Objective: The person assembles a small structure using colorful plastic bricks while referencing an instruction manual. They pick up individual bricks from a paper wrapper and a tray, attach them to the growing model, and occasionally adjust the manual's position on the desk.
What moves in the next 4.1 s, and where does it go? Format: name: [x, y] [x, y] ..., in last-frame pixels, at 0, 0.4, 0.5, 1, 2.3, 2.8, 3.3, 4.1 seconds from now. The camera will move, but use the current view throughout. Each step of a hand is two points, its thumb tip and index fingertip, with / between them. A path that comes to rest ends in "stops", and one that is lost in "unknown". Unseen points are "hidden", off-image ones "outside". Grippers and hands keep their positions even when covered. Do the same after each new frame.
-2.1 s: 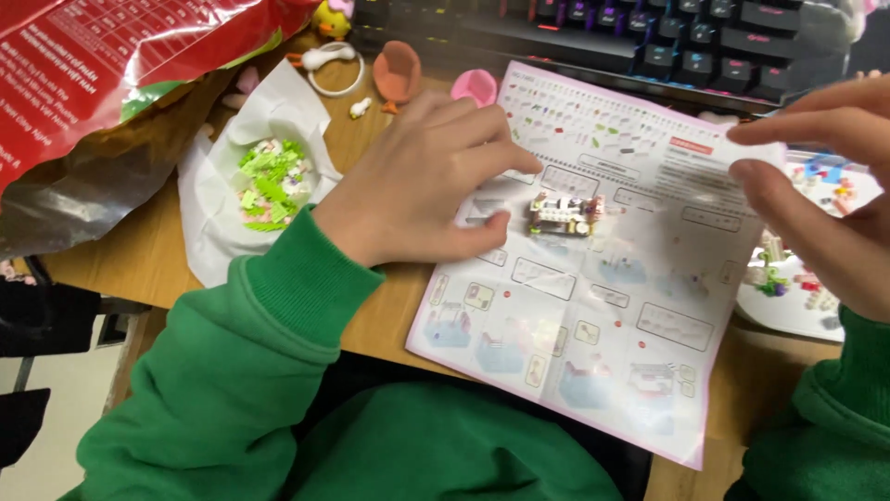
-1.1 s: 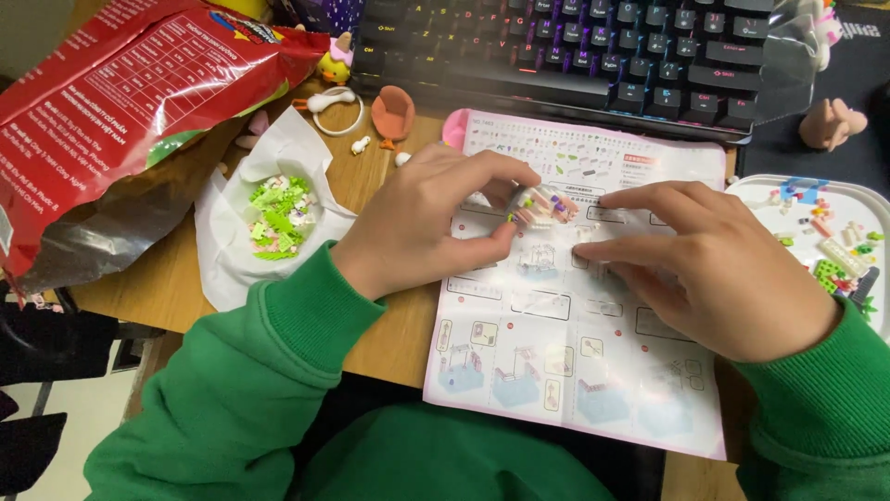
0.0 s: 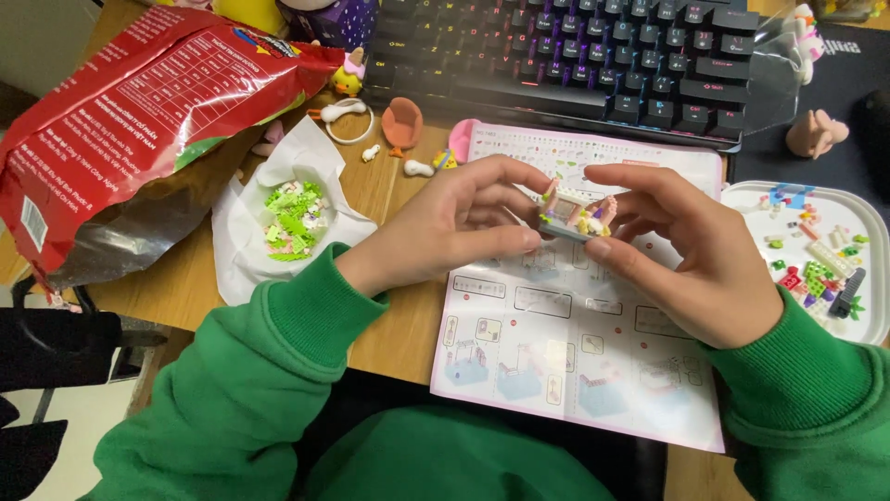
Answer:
small brick model: [576, 217] [568, 220] [567, 224] [549, 227] [551, 230] [513, 234] stops
left hand: [535, 243]/[549, 194] [537, 245]/[549, 197] [536, 245]/[550, 195] [538, 243]/[543, 216] [513, 245]/[529, 221] [485, 205]/[495, 187] [459, 326]/[475, 289] [440, 357]/[464, 316]
right hand: [595, 247]/[589, 172] [588, 253]/[584, 178] [584, 260]/[585, 180] [563, 262]/[565, 210] [576, 250]/[575, 213] [631, 218]/[642, 180] [634, 358]/[614, 306] [593, 370]/[580, 327]

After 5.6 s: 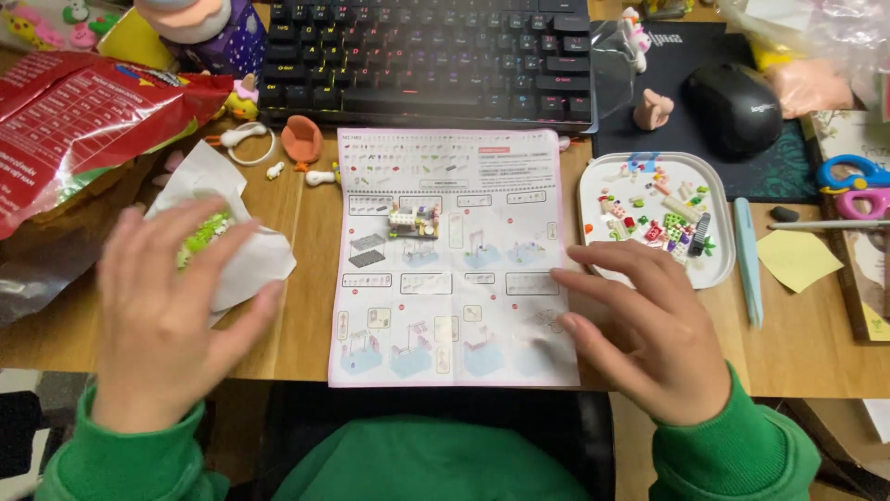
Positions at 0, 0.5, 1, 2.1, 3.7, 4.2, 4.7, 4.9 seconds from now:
paper-lined cup of green and white bricks: [211, 234] [211, 234] [211, 234] [222, 248] [224, 257] [213, 270] [274, 268] [302, 275]
left hand: [276, 284]/[247, 222] [239, 269]/[175, 210] [233, 280]/[169, 227] [238, 296]/[201, 289] [259, 289]/[159, 256] [250, 304]/[138, 270] [293, 326]/[176, 252] [313, 340]/[214, 251]
right hand: [571, 317]/[560, 276] [656, 253]/[653, 236] [605, 223]/[606, 203] [706, 143]/[719, 81] [714, 140]/[731, 81] [712, 139]/[730, 82] [561, 244]/[546, 168] [391, 333]/[355, 283]

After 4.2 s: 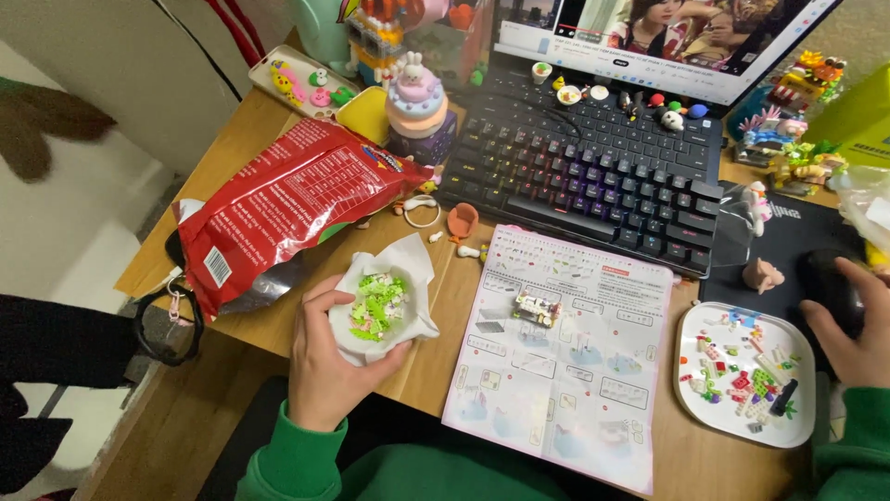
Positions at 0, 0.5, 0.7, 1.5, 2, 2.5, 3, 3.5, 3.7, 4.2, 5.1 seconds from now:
paper-lined cup of green and white bricks: [377, 306] [426, 322] [449, 336] [473, 353] [467, 361] [475, 367] [472, 371] [418, 336] [413, 334] [407, 320] [399, 313]
left hand: [405, 345]/[349, 303] [439, 376]/[387, 305] [457, 394]/[414, 313] [481, 412]/[447, 325] [478, 414]/[446, 332] [483, 422]/[459, 347] [485, 428]/[455, 361] [434, 391]/[391, 315] [431, 382]/[384, 315] [429, 362]/[376, 302] [425, 349]/[367, 300]
right hand: [810, 305]/[840, 262] [674, 388]/[673, 323] [531, 416]/[512, 370] [510, 343]/[497, 321] [490, 334]/[498, 333] [492, 330]/[509, 344] [490, 348]/[503, 353] [601, 361]/[595, 378] [571, 359]/[569, 367] [552, 363]/[554, 358] [553, 358]/[556, 358]

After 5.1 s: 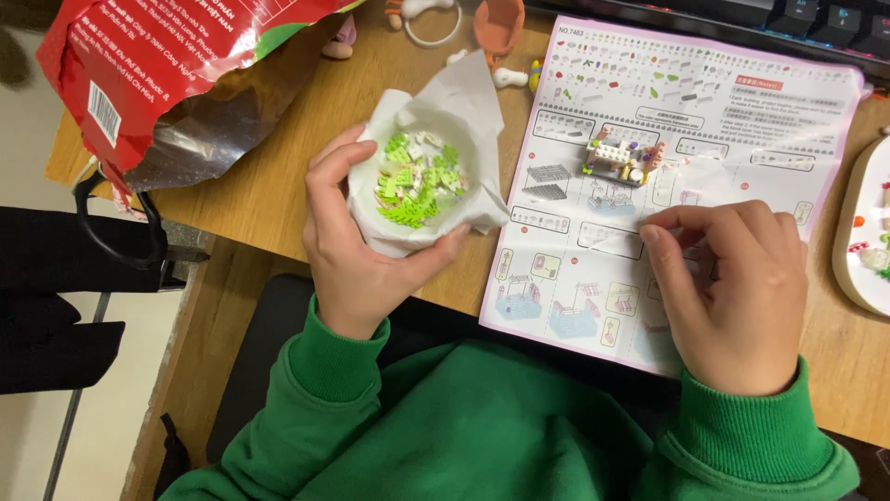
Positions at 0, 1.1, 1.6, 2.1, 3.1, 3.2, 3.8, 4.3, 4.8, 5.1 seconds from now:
paper-lined cup of green and white bricks: [421, 177] [427, 181] [474, 223] [567, 292] [577, 306] [588, 313] [592, 336] [489, 251] [430, 219] [435, 219]
tiny white brick: hidden hidden hidden hidden hidden hidden hidden [747, 255] [664, 250] [664, 244]
left hand: [464, 224]/[367, 152] [466, 233]/[372, 152] [503, 299]/[422, 181] [577, 376]/[536, 236] [591, 382]/[557, 240] [602, 379]/[563, 244] [594, 390]/[587, 270] [504, 323]/[435, 188] [456, 283]/[353, 162] [461, 284]/[360, 164]
right hand: [654, 228]/[656, 229] [660, 233]/[649, 217] [751, 249]/[773, 237] [682, 331]/[654, 305] [638, 344]/[612, 299] [607, 348]/[576, 311] [558, 317]/[571, 312] [760, 254]/[775, 262] [678, 250]/[692, 249] [678, 239]/[691, 241]

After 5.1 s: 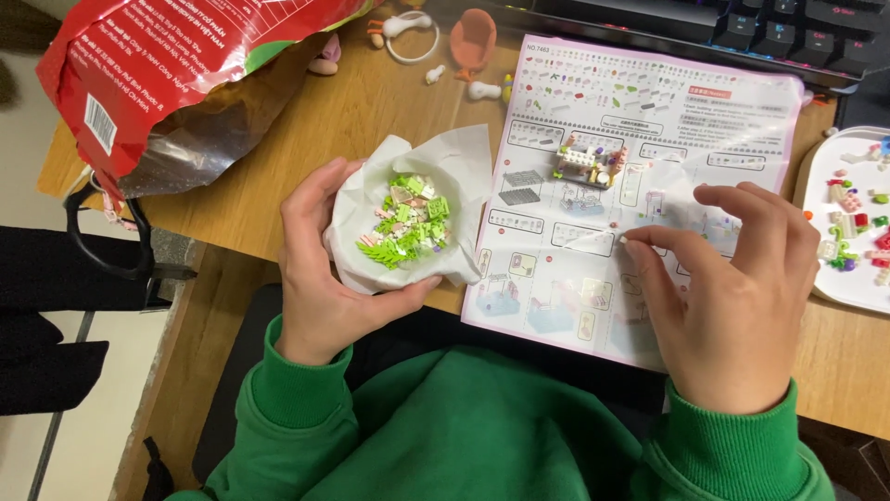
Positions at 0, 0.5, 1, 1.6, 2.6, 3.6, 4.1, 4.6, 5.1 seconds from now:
paper-lined cup of green and white bricks: [409, 218] [417, 226] [497, 263] [530, 286] [525, 286] [526, 286] stops
left hand: [435, 280]/[337, 168] [445, 288]/[351, 173] [512, 332]/[455, 203] [544, 355]/[506, 232] [538, 357]/[497, 230] [543, 345]/[502, 231] [546, 342]/[502, 231] [538, 339]/[500, 230] [541, 352]/[499, 229]
right hand: [635, 235]/[647, 236] [643, 238]/[652, 238] [639, 280]/[629, 261] [573, 326]/[546, 305] [596, 329]/[566, 327] [554, 327]/[535, 284] [533, 320]/[511, 284] [538, 303]/[523, 274] [598, 316]/[566, 318]

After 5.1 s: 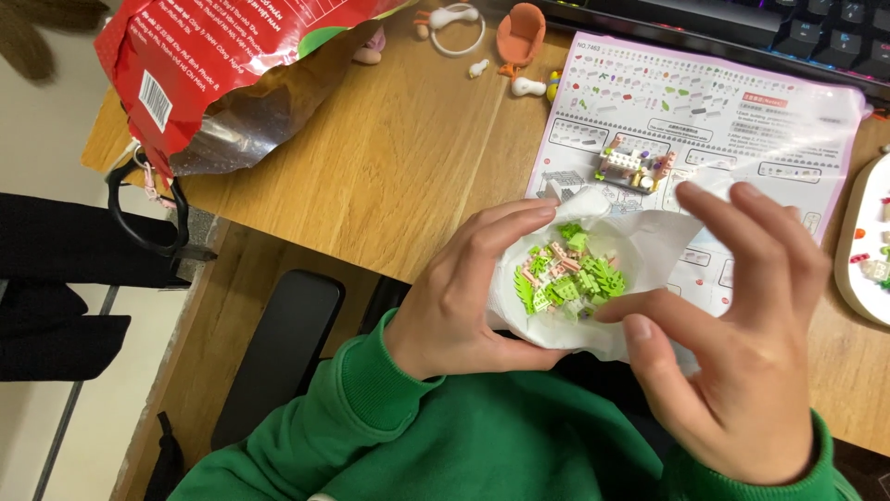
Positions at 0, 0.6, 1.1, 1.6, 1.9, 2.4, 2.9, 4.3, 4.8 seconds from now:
paper-lined cup of green and white bricks: [570, 276] [573, 277] [573, 276] [505, 231] [477, 206] [473, 201] [507, 229] [562, 266] [565, 267]
tiny white brick: hidden hidden hidden [582, 237] [706, 246] [682, 240] hidden hidden hidden
left hand: [572, 347]/[542, 217] [587, 326]/[561, 226] [586, 324]/[560, 224] [514, 305]/[453, 172] [500, 270]/[417, 146] [496, 261]/[417, 145] [527, 303]/[461, 162] [585, 331]/[546, 200] [585, 332]/[548, 206]
right hand: [641, 311]/[603, 312] [571, 288]/[579, 289] [560, 276]/[572, 279] [593, 238]/[605, 229] [725, 244]/[732, 246] [707, 239]/[714, 233] [711, 263]/[691, 252] [620, 318]/[590, 304] [633, 328]/[592, 309]

